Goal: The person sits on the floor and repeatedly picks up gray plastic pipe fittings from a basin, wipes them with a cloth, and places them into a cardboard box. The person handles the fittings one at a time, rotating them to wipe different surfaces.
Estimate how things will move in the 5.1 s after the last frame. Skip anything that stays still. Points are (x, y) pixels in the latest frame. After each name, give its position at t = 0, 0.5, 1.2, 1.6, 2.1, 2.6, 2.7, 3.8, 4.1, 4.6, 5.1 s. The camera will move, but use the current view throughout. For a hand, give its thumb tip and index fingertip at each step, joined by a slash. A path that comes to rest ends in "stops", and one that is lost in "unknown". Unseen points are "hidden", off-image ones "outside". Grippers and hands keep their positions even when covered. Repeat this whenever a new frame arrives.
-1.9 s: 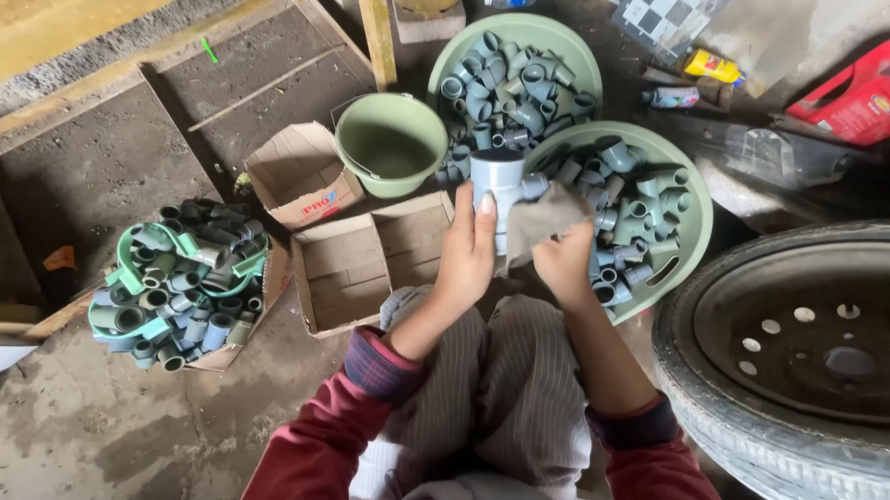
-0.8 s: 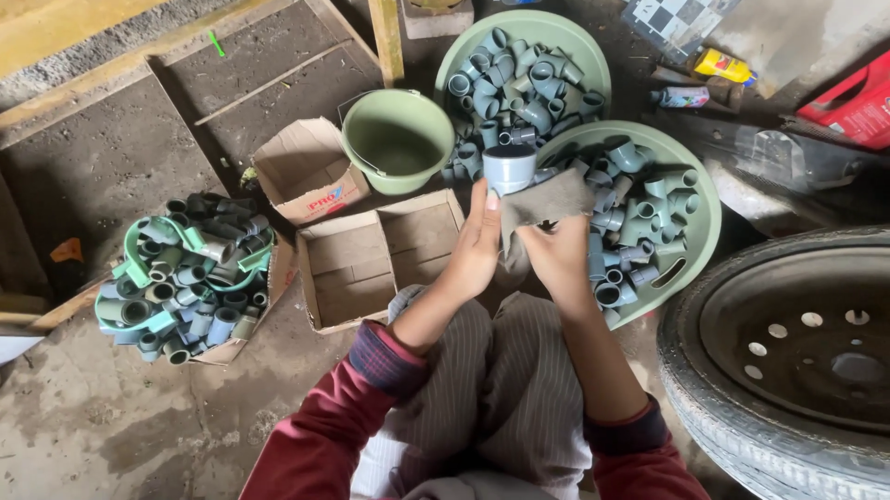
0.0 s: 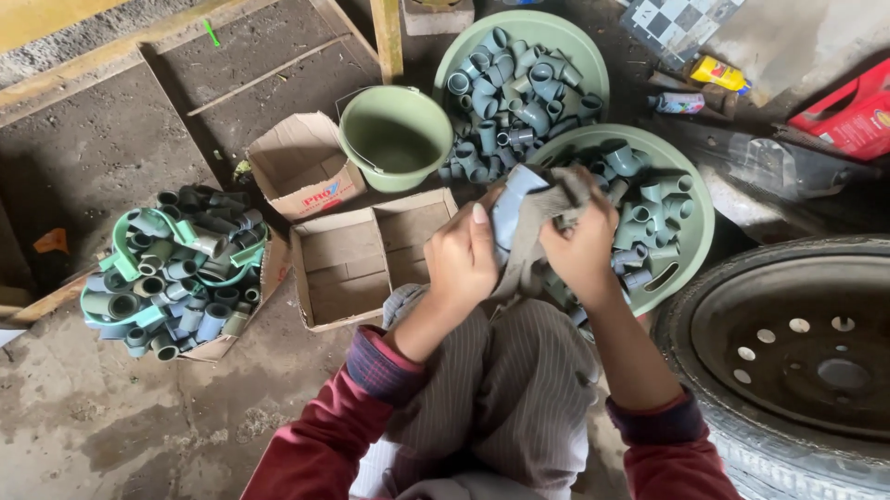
light gray plastic tee fitting: (510, 206) (511, 197) (507, 189) (505, 188) (508, 193) (505, 194) (507, 191) (493, 173) (492, 177) (480, 174) (476, 180)
gray-beige cloth: (541, 218) (530, 223) (534, 216) (549, 200) (537, 215) (527, 231) (523, 241) (540, 244) (526, 251) (522, 222) (522, 230)
left hand: (476, 210)/(501, 190) (487, 204)/(500, 175) (494, 209)/(487, 167) (456, 191)/(488, 176) (461, 192)/(494, 180) (463, 192)/(488, 171) (464, 191)/(488, 169) (488, 200)/(487, 173) (494, 202)/(484, 175) (487, 199)/(473, 188) (478, 195)/(469, 188)
right hand: (545, 208)/(544, 173) (538, 216)/(547, 171) (549, 205)/(559, 150) (521, 238)/(491, 232) (521, 247)/(494, 240) (534, 233)/(517, 227) (528, 231)/(512, 225) (535, 226)/(529, 223) (557, 220)/(532, 211) (516, 230)/(496, 229) (548, 202)/(521, 193)

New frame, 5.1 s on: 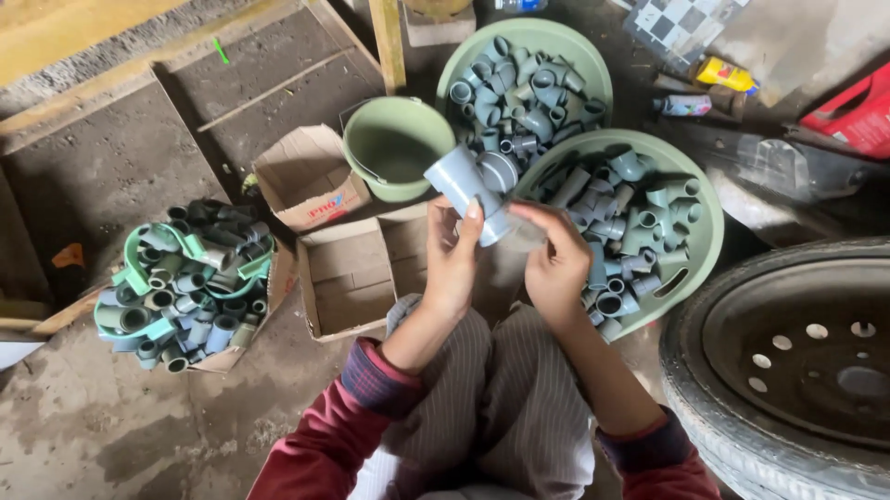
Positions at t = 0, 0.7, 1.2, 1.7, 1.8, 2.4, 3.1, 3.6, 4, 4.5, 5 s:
light gray plastic tee fitting: (471, 192) (488, 222) (482, 221) (508, 201) (514, 198) (477, 206) (467, 203) (480, 207) (484, 209) (491, 199) (482, 209)
gray-beige cloth: (516, 242) (531, 256) (519, 271) (519, 272) (523, 271) (513, 261) (499, 266) (549, 225) (518, 260) (521, 266) (567, 223)
left hand: (472, 207)/(465, 200) (476, 212)/(455, 188) (473, 211)/(454, 179) (490, 206)/(459, 146) (490, 210)/(472, 167) (468, 194)/(468, 182) (474, 200)/(444, 179) (475, 200)/(448, 177) (457, 200)/(469, 183) (456, 198)/(489, 180) (457, 207)/(467, 176)
right hand: (542, 213)/(515, 206) (531, 231)/(528, 225) (515, 238)/(507, 240) (551, 213)/(556, 204) (554, 219)/(545, 221) (525, 221)/(530, 201) (524, 217)/(492, 232) (597, 209)/(581, 190) (524, 228)/(525, 217) (542, 210)/(535, 205) (590, 169)/(598, 146)

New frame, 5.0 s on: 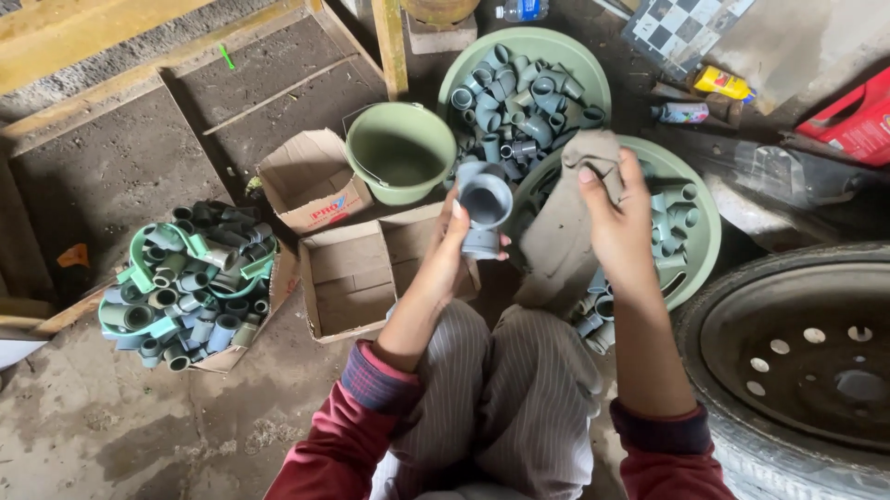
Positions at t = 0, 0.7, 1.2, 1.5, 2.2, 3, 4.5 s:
light gray plastic tee fitting: (483, 208) (501, 259) (502, 244) (500, 255) (488, 216) (471, 209) (497, 229)
gray-beige cloth: (566, 222) (526, 246) (558, 218) (537, 262) (512, 269) (496, 256) (518, 263)
left hand: (458, 206)/(468, 177) (491, 220)/(517, 239) (490, 210)/(507, 237) (500, 216)/(510, 247) (505, 232)/(440, 167) (457, 226)/(457, 186) (513, 248)/(487, 210)
right hand: (588, 169)/(596, 147) (557, 225)/(528, 233) (583, 193)/(559, 180) (514, 232)/(496, 217) (501, 212)/(504, 206) (513, 231)/(501, 219) (519, 214)/(507, 199)

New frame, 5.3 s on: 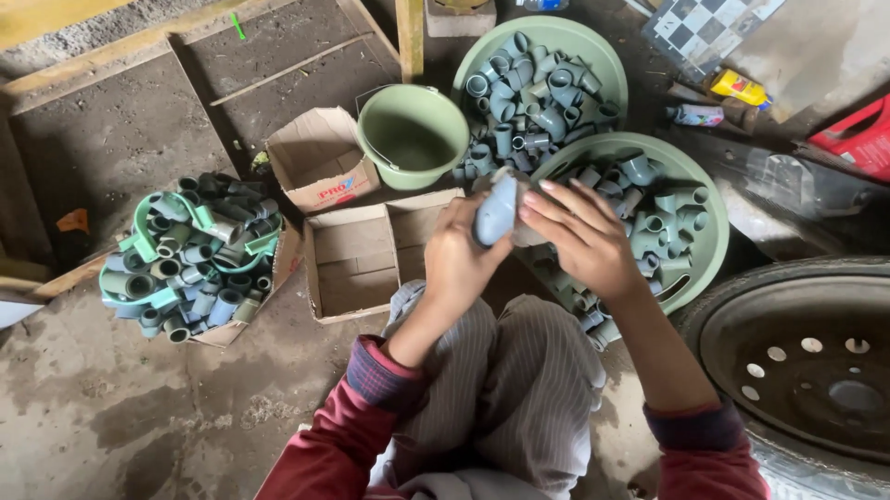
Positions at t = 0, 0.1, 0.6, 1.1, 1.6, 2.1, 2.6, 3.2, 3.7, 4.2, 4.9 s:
light gray plastic tee fitting: (496, 211) (489, 205) (510, 211) (487, 225) (484, 224) (469, 220) (477, 208) (474, 196) (459, 200) (461, 199) (482, 221)
gray-beige cloth: (526, 222) (537, 219) (554, 187) (521, 198) (534, 194) (521, 201) (518, 250) (552, 231) (484, 218) (473, 208) (524, 211)
left hand: (513, 236)/(485, 199) (505, 219)/(473, 188) (520, 235)/(480, 186) (507, 229)/(463, 190) (501, 231)/(483, 207) (490, 230)/(462, 217) (493, 230)/(443, 185) (457, 208)/(443, 170) (433, 199)/(437, 181) (442, 211)/(440, 182) (459, 216)/(455, 181)
right hand: (541, 221)/(521, 212) (573, 210)/(561, 202) (533, 255)/(519, 231) (506, 255)/(494, 236) (510, 241)/(501, 222) (487, 256)/(480, 232) (519, 242)/(511, 229) (622, 213)/(615, 196) (477, 257)/(459, 239) (478, 230)/(463, 210) (554, 167)/(548, 153)

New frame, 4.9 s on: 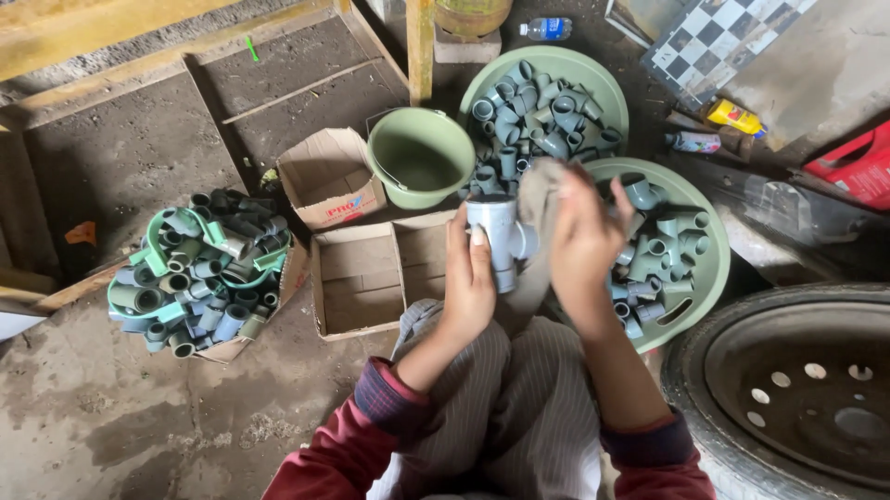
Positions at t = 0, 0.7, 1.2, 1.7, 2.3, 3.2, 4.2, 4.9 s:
light gray plastic tee fitting: (496, 239) (492, 237) (390, 234) (340, 264) stops
gray-beige cloth: (538, 229) (518, 209) (469, 261) (411, 298) (408, 288) (603, 356) (597, 307) (519, 254)
blue-gray plastic tee fitting: (603, 284) (603, 284) (603, 284) (603, 284) (603, 284) (603, 284) (613, 232) (503, 210)
left hand: (475, 233)/(471, 199) (452, 217)/(470, 199) (381, 229)/(371, 215) (335, 257)/(325, 274) (400, 307)/(403, 276) (576, 313)/(569, 313) (621, 254)/(603, 244) (479, 223)/(495, 203)
right hand: (568, 188)/(562, 174) (547, 231)/(529, 221) (434, 255)/(430, 229) (395, 281)/(388, 281) (389, 265)/(382, 272) (621, 313)/(622, 321) (619, 272)/(618, 279) (514, 241)/(518, 223)

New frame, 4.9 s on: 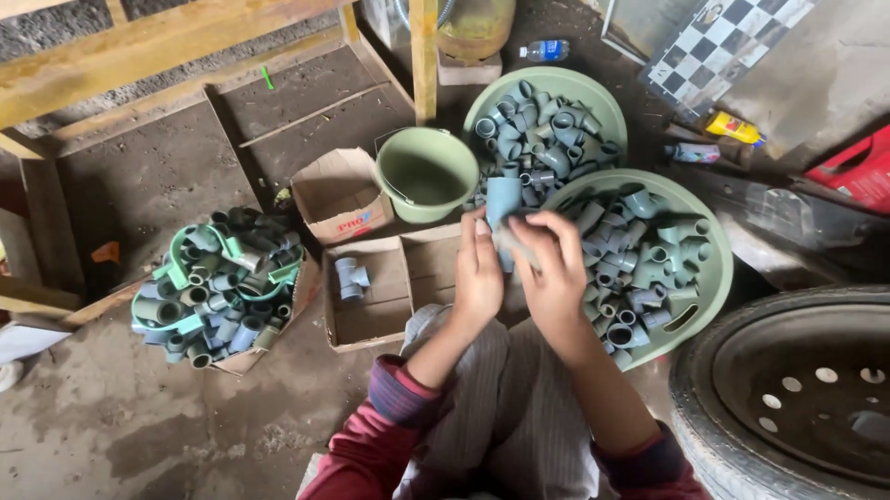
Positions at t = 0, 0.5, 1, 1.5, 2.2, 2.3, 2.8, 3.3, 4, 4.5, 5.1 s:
gray-beige cloth: (516, 250) (517, 227) (521, 217) (536, 217) (577, 243) (566, 245) (530, 223) (529, 219) (548, 262) (559, 228) (550, 254)
blue-gray plastic tee fitting: (502, 212) (499, 213) (493, 211) (515, 228) (538, 241) (530, 236) (509, 219) (526, 230) (529, 237) (531, 246) (524, 241)
left hand: (478, 223)/(494, 206) (478, 221)/(491, 195) (476, 223)/(485, 198) (510, 226)/(511, 191) (508, 246)/(507, 204) (504, 236)/(503, 193) (519, 243)/(496, 191) (534, 258)/(516, 210) (530, 255)/(519, 222) (532, 258)/(524, 225) (527, 257)/(515, 224)
right hand: (511, 239)/(514, 220) (505, 254)/(501, 233) (500, 241)/(492, 231) (528, 209)/(529, 196) (572, 232)/(572, 218) (563, 240)/(575, 233) (515, 232)/(512, 217) (528, 233)/(525, 219) (553, 242)/(548, 228) (563, 225)/(559, 212) (558, 230)/(554, 219)

